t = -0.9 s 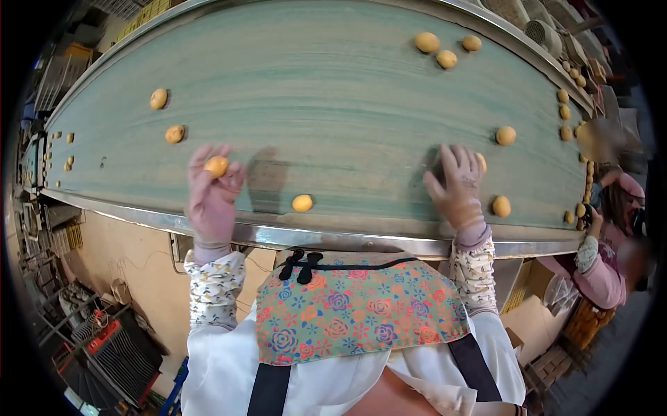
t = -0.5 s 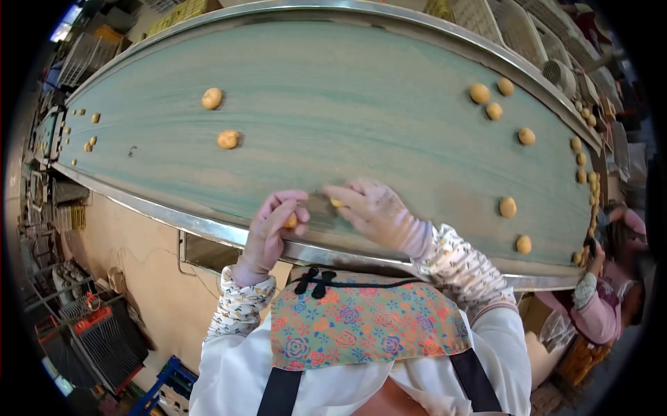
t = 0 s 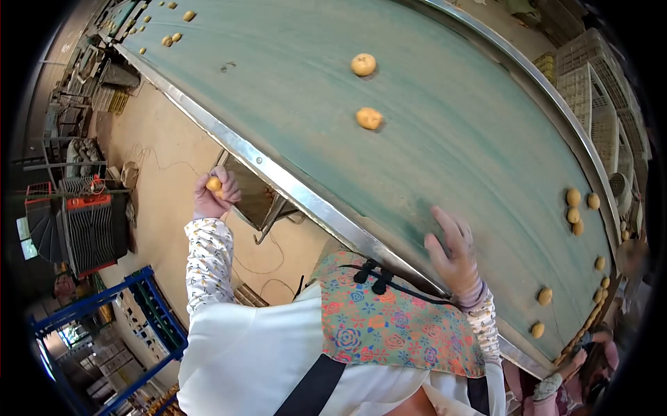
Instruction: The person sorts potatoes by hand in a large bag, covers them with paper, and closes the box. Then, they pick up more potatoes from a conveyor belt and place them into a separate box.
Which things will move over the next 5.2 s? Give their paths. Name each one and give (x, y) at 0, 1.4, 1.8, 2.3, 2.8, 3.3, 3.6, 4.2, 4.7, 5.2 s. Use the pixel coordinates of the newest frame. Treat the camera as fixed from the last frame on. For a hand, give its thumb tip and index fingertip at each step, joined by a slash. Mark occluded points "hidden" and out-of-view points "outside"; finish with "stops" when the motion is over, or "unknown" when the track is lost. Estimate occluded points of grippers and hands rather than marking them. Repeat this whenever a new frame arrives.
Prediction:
round yellow potato: (363, 64) (320, 91) (288, 58) stops
small brown twig: (226, 68) (222, 63) (233, 72) (270, 106) stops
brown blemished potato: hidden (166, 44) (166, 44) (166, 44) (166, 44) (171, 47) (163, 30) (199, 58) hidden hidden
left hand: (204, 173)/(222, 178) (233, 74)/(229, 69) (274, 101)/(292, 92) (246, 108)/(250, 87) (230, 90)/(236, 75) (172, 47)/(168, 42) (154, 29)/(167, 22) (174, 82)/(183, 68) (173, 80)/(181, 67) (162, 75)/(165, 62)
right hand: (429, 242)/(438, 211) (334, 125)/(338, 96) (274, 117)/(280, 93) (400, 10)/outside (299, 121)/(317, 90) (252, 97)/(260, 73) (234, 96)/(254, 73) (194, 64)/(205, 46) unknown

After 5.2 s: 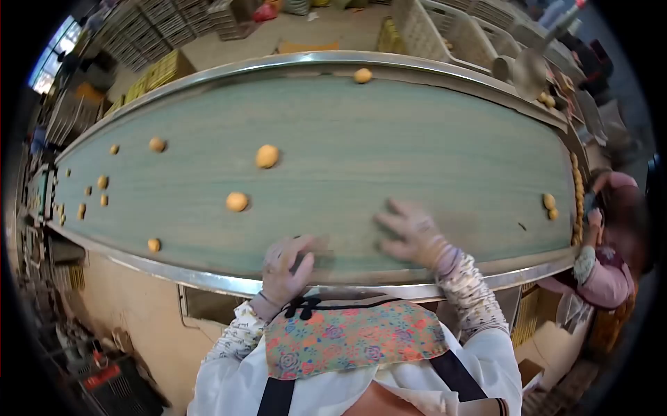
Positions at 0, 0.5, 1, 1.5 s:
left hand: (309, 257)/(307, 241) (288, 255)/(282, 239) (281, 261)/(256, 245) (220, 258)/(214, 255)
right hand: (386, 247)/(383, 213) (268, 197)/(262, 173) (317, 224)/(303, 199) (372, 218)/(363, 204)

